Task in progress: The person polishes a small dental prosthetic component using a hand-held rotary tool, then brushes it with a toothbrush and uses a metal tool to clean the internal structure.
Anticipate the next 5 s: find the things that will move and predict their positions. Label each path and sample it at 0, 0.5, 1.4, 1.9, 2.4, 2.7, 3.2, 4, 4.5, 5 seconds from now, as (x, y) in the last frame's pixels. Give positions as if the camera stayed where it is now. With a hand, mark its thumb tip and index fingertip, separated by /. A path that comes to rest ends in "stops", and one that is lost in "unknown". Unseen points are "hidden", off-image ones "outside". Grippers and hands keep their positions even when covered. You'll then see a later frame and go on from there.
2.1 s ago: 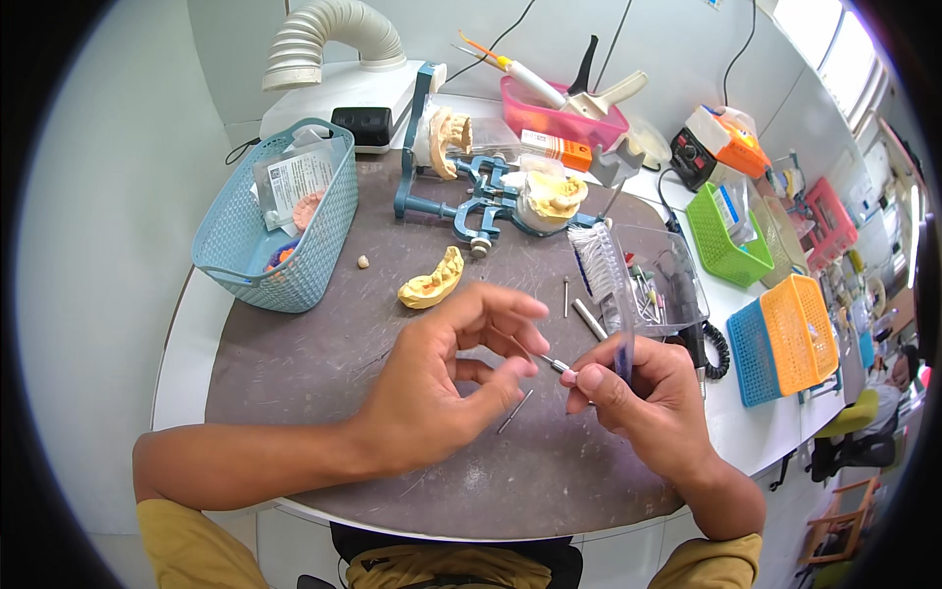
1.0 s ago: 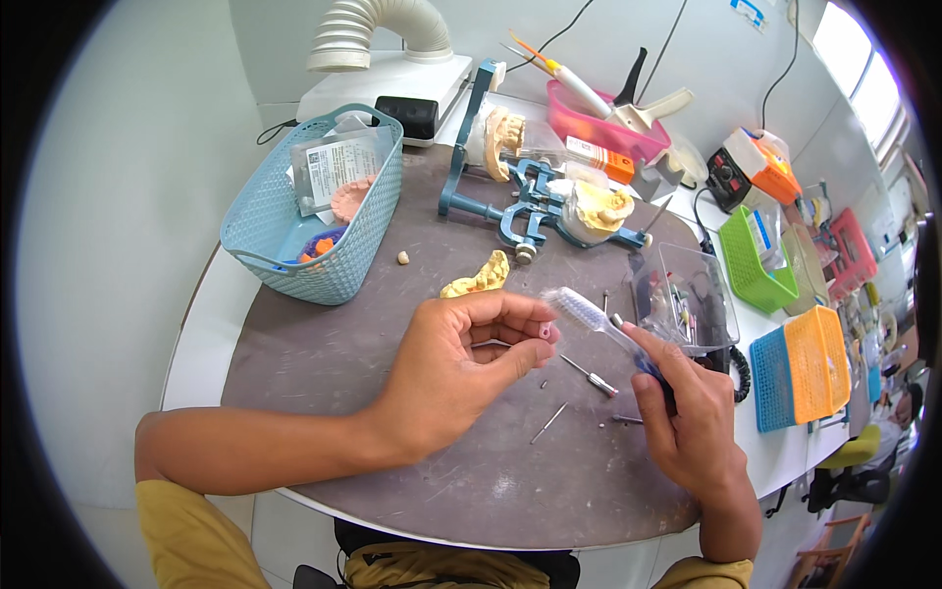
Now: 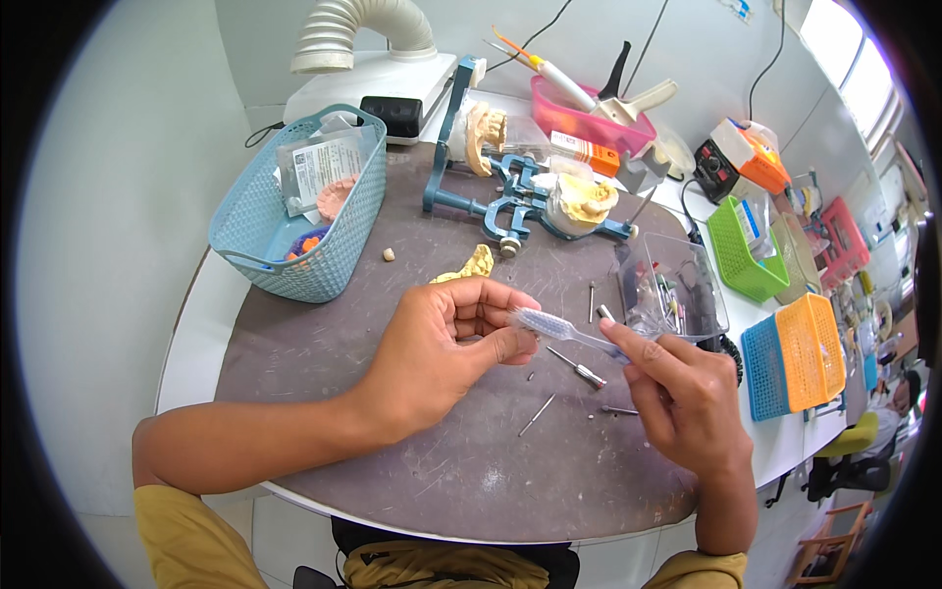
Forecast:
clear and blue toothbrush: (586, 340) (563, 357) (597, 338) (611, 322) (581, 342) (509, 413) (501, 360) (547, 351) (582, 335) (637, 308)
small pink gum piece: hidden hidden (536, 337) (538, 330) (532, 350) (544, 371) (546, 376) (550, 385) (560, 390) (536, 344)
left hand: (530, 339)/(536, 312) (538, 365)/(543, 334) (542, 343)/(545, 321) (539, 342)/(534, 298) (527, 358)/(533, 329) (526, 368)/(526, 364) (529, 362)/(517, 341) (545, 394)/(546, 369) (545, 399)/(560, 383) (538, 352)/(540, 338)
right hand: (634, 374)/(614, 321) (615, 387)/(599, 332) (650, 362)/(628, 317) (660, 355)/(643, 307) (614, 373)/(624, 327) (559, 412)/(585, 379) (543, 396)/(571, 374) (564, 396)/(583, 383) (567, 398)/(582, 387) (622, 360)/(633, 357)

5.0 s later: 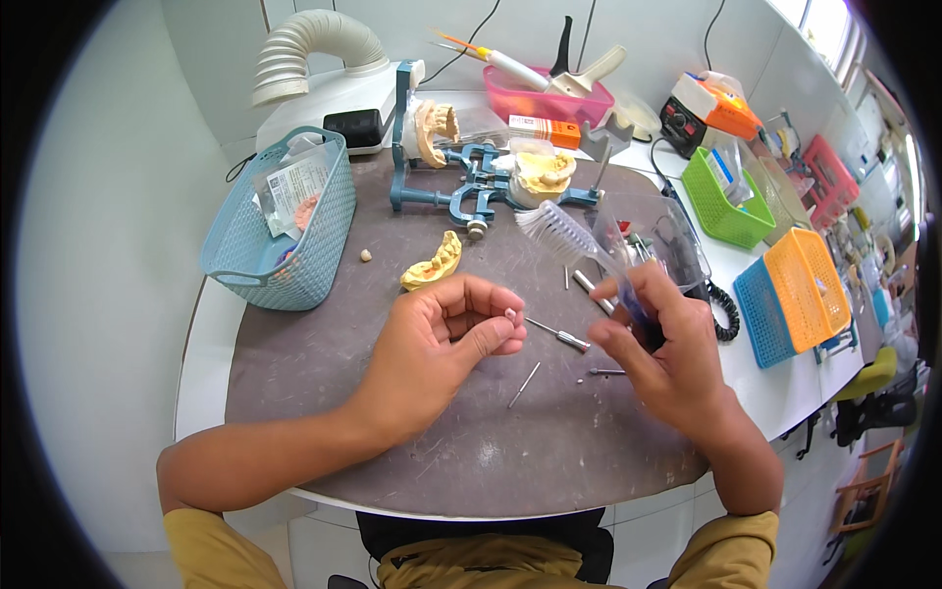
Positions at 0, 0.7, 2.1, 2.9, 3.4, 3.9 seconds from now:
clear and blue toothbrush: (606, 265) (589, 294) (566, 293) (543, 316) (496, 275) (551, 336)
small pink gum piece: (511, 315) (500, 295) (492, 291) (494, 295) hidden hidden
left hand: (513, 323)/(515, 310) (496, 309)/(478, 271) (492, 302)/(482, 266) (493, 300)/(491, 287) (469, 311)/(477, 291) (503, 319)/(509, 305)
right hand: (599, 318)/(611, 314) (632, 310)/(618, 268) (618, 317)/(610, 278) (582, 346)/(572, 324) (536, 310)/(518, 296) (527, 316)/(541, 290)

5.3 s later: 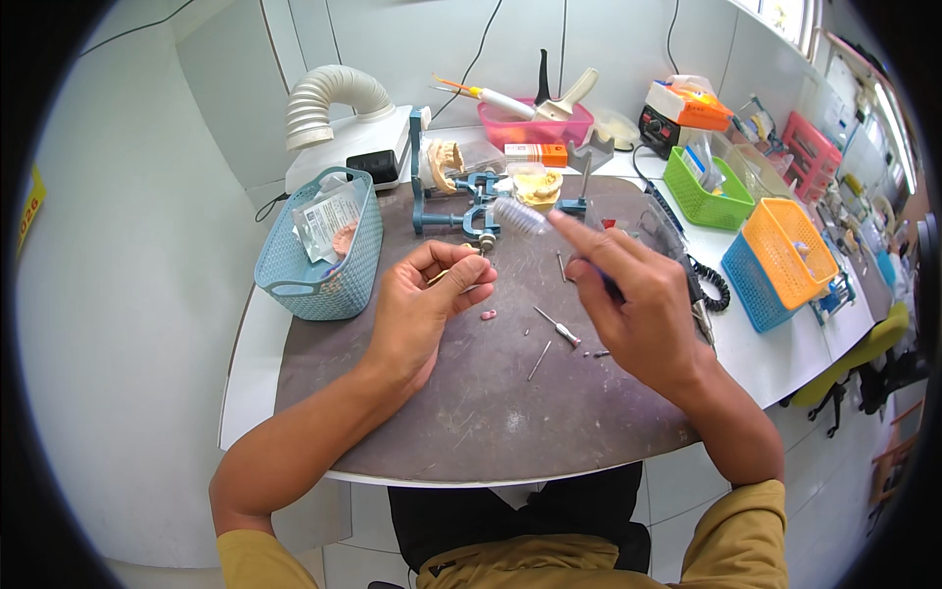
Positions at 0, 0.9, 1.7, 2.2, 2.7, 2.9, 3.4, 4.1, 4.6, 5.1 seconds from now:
clear and blue toothbrush: (567, 243) (539, 283) stops
silver craft knife: hidden (601, 290) (665, 280) (616, 447) (655, 462) (706, 439) (606, 297) (608, 320) (608, 328) (602, 343)
tiny metal dental abutment: (484, 256) hidden hidden hidden hidden hidden (519, 309) (521, 318) (523, 320) (522, 327)
left hand: (477, 260)/(477, 258) (479, 249)/(484, 273) (499, 266)/(506, 255) (509, 270)/(510, 271) (512, 284)/(511, 278) (522, 295)/(522, 284) (512, 310)/(510, 300) (512, 323)/(510, 309) (514, 327)/(508, 314) (512, 328)/(512, 317)
right hand: (581, 280)/(558, 224) (633, 283)/(631, 290) (653, 271)/(663, 266) (624, 455)/(612, 438) (660, 462)/(658, 450) (698, 427)/(691, 406) (550, 290)/(550, 264) (546, 330)/(553, 311) (542, 336)/(545, 314) (542, 341)/(548, 319)

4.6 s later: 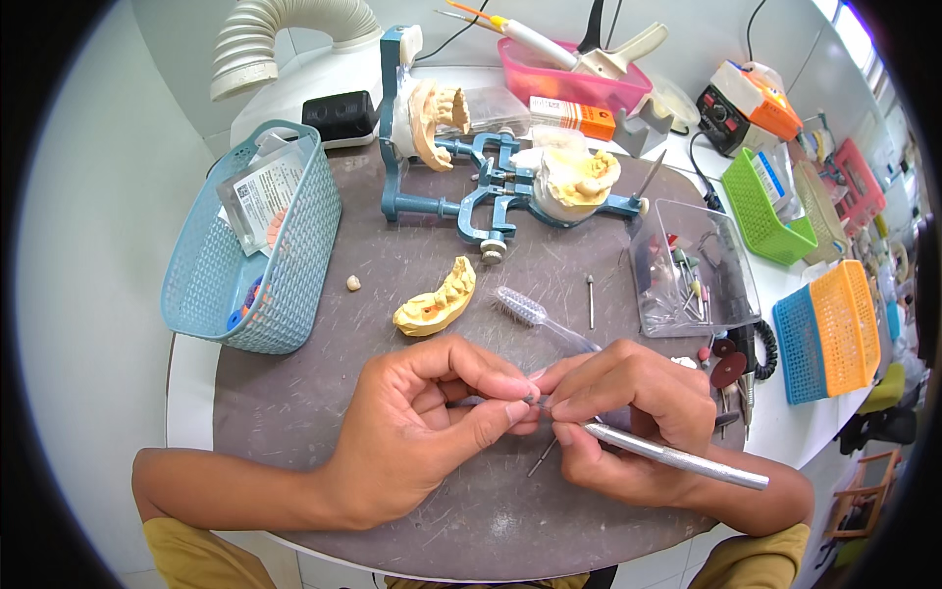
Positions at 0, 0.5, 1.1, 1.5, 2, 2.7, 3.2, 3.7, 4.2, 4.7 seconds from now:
silver craft knife: (655, 451) (639, 467) (632, 468) (630, 470) (626, 472) (664, 394) (678, 388) (654, 457) (657, 455) (660, 420)
tiny metal dental abutment: (530, 399) (527, 405) (526, 405) (525, 403) (526, 404) (504, 367) (504, 370) (519, 392) (526, 398) (528, 410)
left hand: (516, 414)/(510, 393) (514, 412)/(514, 393) (513, 408)/(519, 392) (515, 406)/(523, 394) (516, 404)/(524, 396) (496, 361)/(501, 356) (499, 371)/(504, 358) (513, 406)/(505, 378) (516, 418)/(502, 389) (520, 422)/(504, 402)
right hand: (555, 426)/(567, 408) (553, 429)/(570, 415) (553, 438)/(571, 427) (552, 437)/(567, 428) (554, 437)/(564, 428) (576, 401)/(582, 377) (596, 385)/(604, 368) (566, 426)/(591, 413) (559, 425)/(584, 408) (559, 425)/(579, 412)

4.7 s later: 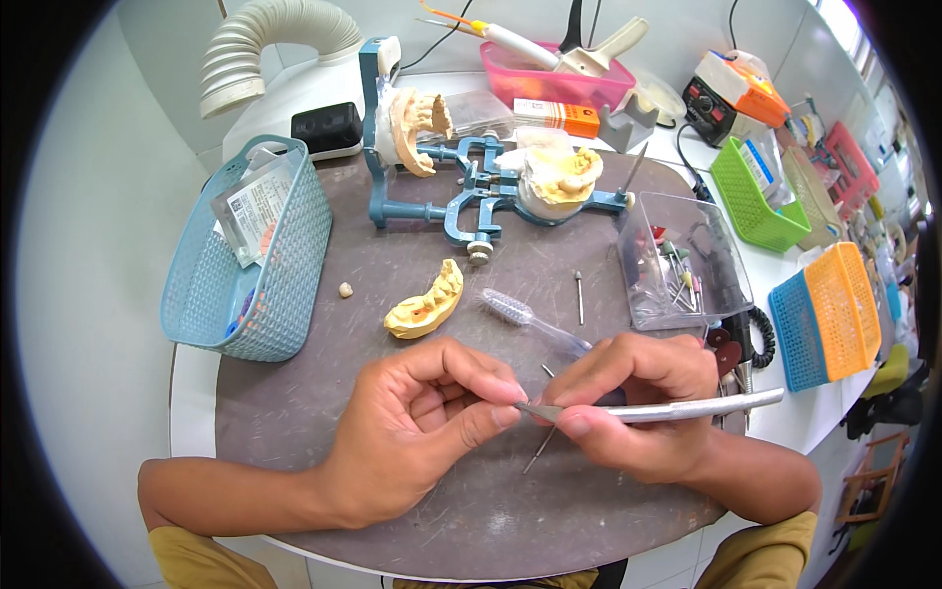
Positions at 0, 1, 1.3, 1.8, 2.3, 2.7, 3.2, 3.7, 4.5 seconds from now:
silver craft knife: (652, 411) (630, 457) (637, 458) (631, 457) (627, 465) (626, 464) (656, 441) (615, 445) (641, 420)
tiny metal dental abutment: (520, 405) (522, 400) (523, 402) (518, 403) (517, 400) (518, 406) (521, 408) (524, 411) (552, 389)
left hand: (513, 417)/(495, 398) (514, 408)/(501, 393) (513, 406)/(498, 394) (512, 412)/(497, 395) (508, 402)/(502, 390) (511, 411)/(505, 393) (508, 409)/(512, 378) (527, 425)/(512, 350) (487, 408)/(502, 405)
right hand: (551, 419)/(571, 405) (557, 426)/(576, 413) (558, 426)/(578, 411) (552, 428)/(569, 415) (549, 428)/(573, 420) (551, 431)/(573, 421) (564, 420)/(575, 394) (544, 419)/(536, 389) (564, 391)/(564, 375)

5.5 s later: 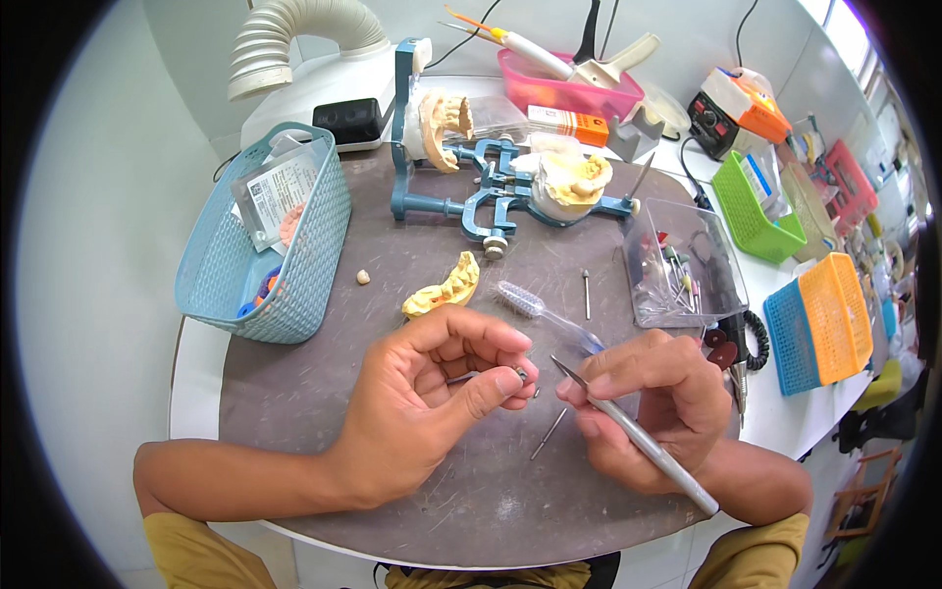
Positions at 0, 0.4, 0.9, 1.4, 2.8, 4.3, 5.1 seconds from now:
silver craft knife: (637, 434) (668, 406) (661, 411) (656, 410) (656, 428) (643, 423) (654, 413)
tiny metal dental abutment: (521, 374) (525, 378) (528, 383) (525, 379) (541, 397) (528, 393) (531, 398)
left hand: (517, 382)/(514, 356) (515, 389)/(510, 367) (521, 393)/(502, 370) (518, 385)/(514, 370) (529, 408)/(529, 394) (522, 410)/(522, 383) (522, 408)/(526, 391)
right hand: (577, 412)/(592, 378) (571, 401)/(585, 369) (562, 406)/(580, 383) (560, 413)/(571, 386) (556, 416)/(569, 398) (555, 413)/(572, 391) (562, 417)/(582, 397)

